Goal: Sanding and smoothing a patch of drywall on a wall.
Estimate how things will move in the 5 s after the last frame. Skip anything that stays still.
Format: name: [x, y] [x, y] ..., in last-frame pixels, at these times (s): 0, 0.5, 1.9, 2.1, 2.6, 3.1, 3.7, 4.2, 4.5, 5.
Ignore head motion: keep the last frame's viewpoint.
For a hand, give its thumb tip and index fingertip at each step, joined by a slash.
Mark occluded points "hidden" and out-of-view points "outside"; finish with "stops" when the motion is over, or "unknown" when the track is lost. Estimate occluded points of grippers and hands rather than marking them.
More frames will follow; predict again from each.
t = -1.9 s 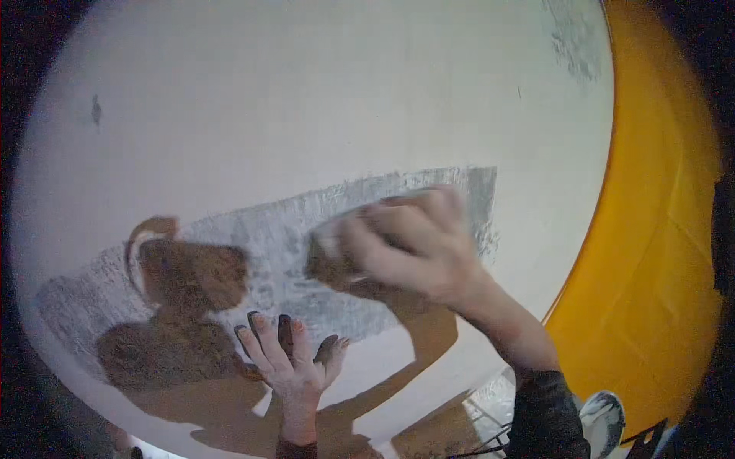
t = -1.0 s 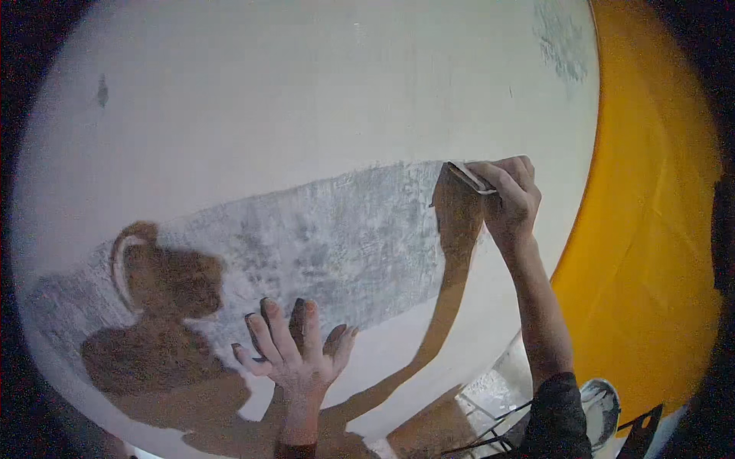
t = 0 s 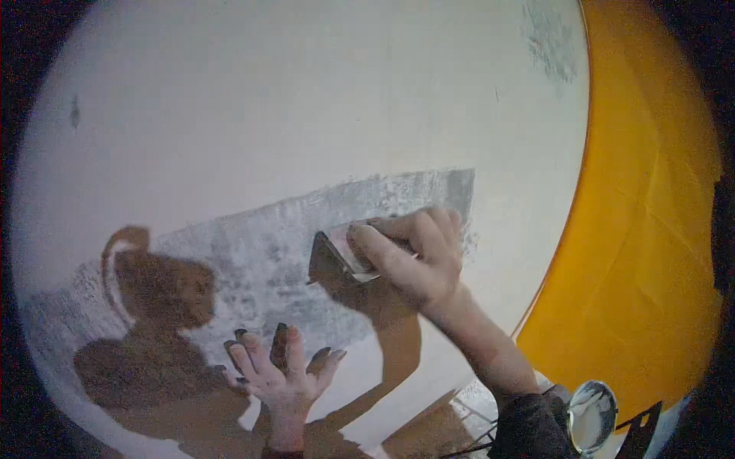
folded sandpaper pad: [354, 249] [404, 229] [475, 288] [482, 252] [495, 307] [506, 270] [504, 245] [485, 359] [465, 408] [461, 423]
left hand: [335, 354]/[289, 326] [334, 355]/[283, 327] [386, 357]/[361, 333] [393, 354]/[368, 331] [438, 370]/[425, 351] [447, 379]/[433, 361] [493, 390]/[488, 371] [469, 426]/[447, 408] [463, 432]/[454, 427] [441, 427]/[441, 425]
right hand: [393, 247]/[393, 238] [419, 243]/[416, 225] [472, 278]/[472, 267] [472, 272]/[477, 254] [484, 295]/[483, 282] [502, 270]/[505, 264] [507, 247]/[504, 230] [500, 340]/[482, 338] [482, 387]/[459, 388] [484, 400]/[480, 399]

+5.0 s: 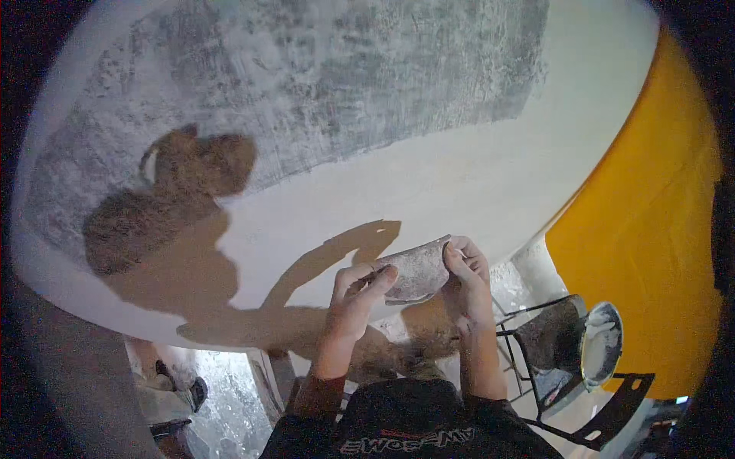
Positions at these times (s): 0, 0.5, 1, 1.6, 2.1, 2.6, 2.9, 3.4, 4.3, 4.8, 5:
folded sandpaper pad: [415, 272] [398, 272] [461, 268] [538, 284] [525, 285] [512, 308] [522, 353] hidden hidden hidden hidden
metal putty knife: [551, 394] [551, 394] [551, 394] [551, 394] [551, 394] [551, 394] [551, 394] [537, 371] [427, 223] [525, 190] [560, 162]
left hand: [388, 268]/[391, 268] [379, 295]/[350, 260] [437, 290]/[414, 261] [526, 274]/[519, 260] [506, 290]/[492, 283] [524, 303]/[517, 289] [561, 329]/[558, 311] [563, 318]/[561, 299] [397, 261]/[378, 223] [473, 100]/[463, 71] [561, 151]/[552, 125]
right hand: [451, 247]/[447, 245] [429, 265]/[435, 246] [484, 284]/[491, 239] [548, 306]/[557, 285] [532, 297]/[530, 274] [516, 308]/[516, 310] [520, 363]/[522, 363] [539, 388]/[545, 389] [427, 245]/[431, 233] [479, 218]/[494, 203] [513, 194]/[524, 180]

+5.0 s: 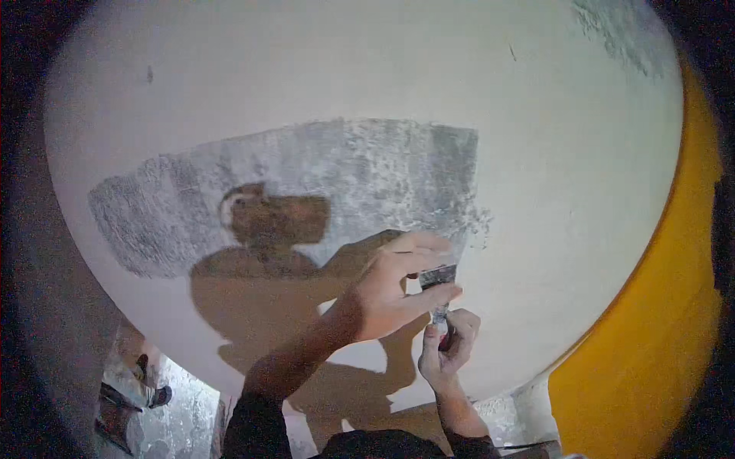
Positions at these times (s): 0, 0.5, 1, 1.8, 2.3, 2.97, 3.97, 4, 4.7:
metal putty knife: [440, 305] [485, 294] [500, 261] [485, 251] [487, 246] [488, 246] [485, 242] [485, 238] [490, 232]
left hand: [451, 294]/[451, 268] [486, 230]/[471, 225] [473, 273]/[488, 248] [461, 257]/[468, 237] [460, 251]/[465, 237] [464, 245]/[467, 232] [461, 233]/[465, 218] [461, 233]/[465, 217] [469, 233]/[471, 211]
right hand: [432, 329]/[446, 317] [461, 318]/[475, 303] [472, 293]/[482, 269] [478, 289]/[471, 271] [473, 290]/[473, 285] [477, 292]/[482, 294] [481, 275]/[480, 278] [483, 274]/[481, 276] [491, 263]/[487, 271]

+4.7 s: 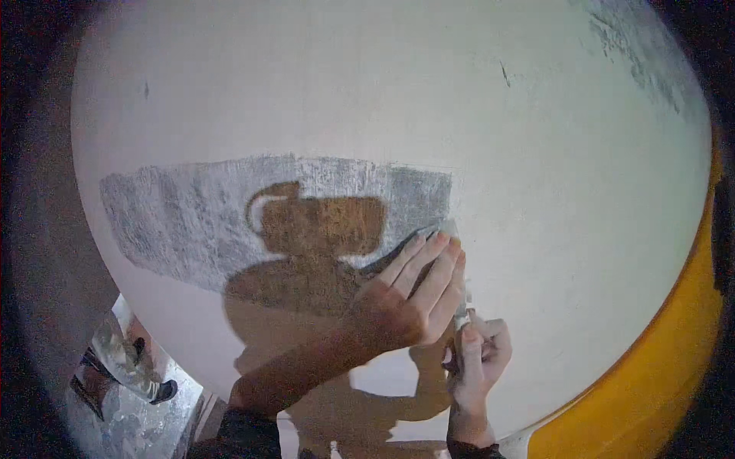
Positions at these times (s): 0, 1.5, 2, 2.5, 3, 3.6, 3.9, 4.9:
metal putty knife: [461, 298] [458, 274] [468, 263] [483, 252] [562, 234] [475, 227] [473, 236] [466, 235]
left hand: [446, 290]/[453, 264] [437, 260]/[450, 233] [448, 247]/[456, 221] [453, 257]/[460, 225] [441, 336]/[437, 304] [377, 302]/[368, 262] [380, 304]/[374, 264] [379, 313]/[374, 272]
right hand: [470, 327]/[468, 333] [466, 305]/[463, 304] [477, 298]/[481, 297] [527, 289]/[507, 268] [537, 272]/[535, 248] [470, 242]/[467, 235] [469, 252]/[500, 211] [459, 267]/[493, 209]

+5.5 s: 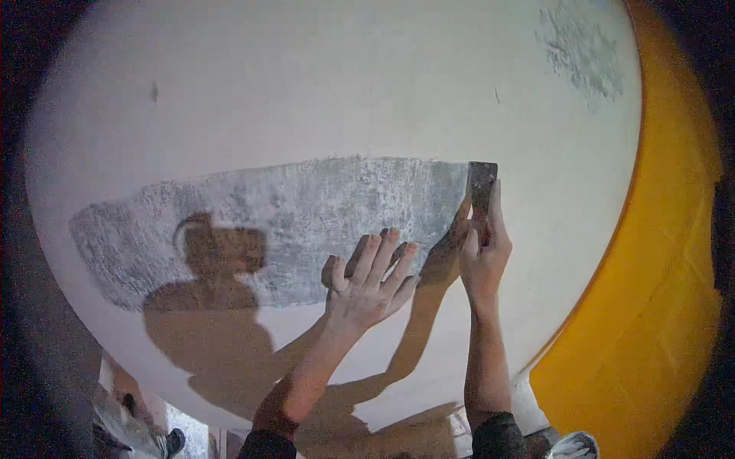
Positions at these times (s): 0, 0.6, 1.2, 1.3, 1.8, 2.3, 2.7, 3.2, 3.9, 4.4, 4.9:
metal putty knife: [481, 204] [472, 206] [469, 204] [475, 201] [458, 204] [474, 203] [451, 205] [449, 200] [465, 199] stops
left hand: [409, 280]/[408, 247] [409, 282]/[406, 248] [409, 280]/[404, 245] [408, 280]/[405, 246] [409, 281]/[406, 244] [407, 279]/[406, 244] [402, 279]/[407, 245] [405, 289]/[408, 258] [384, 322]/[379, 288] [388, 348]/[382, 316] [393, 348]/[388, 313]
right hand: [475, 230]/[498, 186] [470, 231]/[490, 183] [465, 232]/[487, 179] [477, 227]/[498, 179] [461, 229]/[474, 183] [467, 231]/[490, 186] [453, 233]/[468, 183] [447, 226]/[464, 178] [458, 219]/[484, 181] [462, 224]/[488, 179] [466, 221]/[478, 180]

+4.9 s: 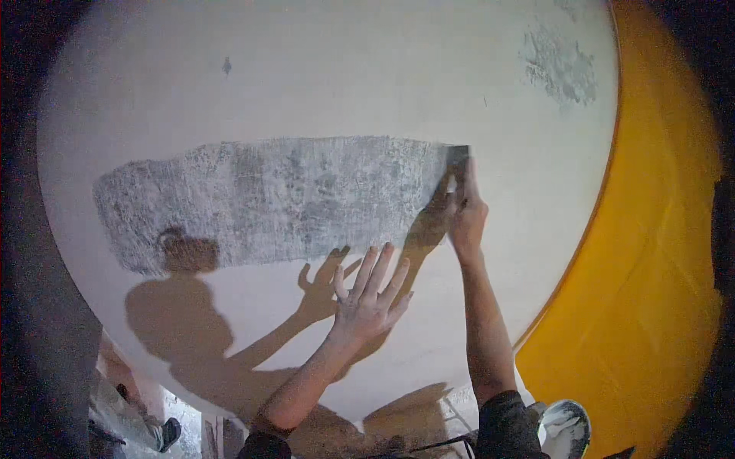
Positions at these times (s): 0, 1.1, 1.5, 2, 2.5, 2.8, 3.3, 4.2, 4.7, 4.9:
metal putty knife: [459, 174] [477, 172] [476, 175] [469, 174] [476, 173] [479, 173] [478, 172] [474, 172] [498, 163] [488, 156]
left hand: [405, 296]/[403, 262] [412, 306]/[411, 274] [420, 304]/[420, 272] [420, 307]/[420, 275] [420, 310]/[421, 276] [420, 309]/[420, 277] [422, 311]/[422, 279] [420, 316]/[418, 285] [414, 313]/[412, 282] [429, 294]/[429, 264]
right hand: [460, 194]/[470, 163] [476, 192]/[490, 157] [476, 196]/[489, 157] [475, 194]/[488, 155] [477, 191]/[490, 157] [480, 194]/[494, 157] [476, 193]/[483, 161] [474, 196]/[487, 161] [501, 166]/[498, 163] [498, 161]/[501, 161]

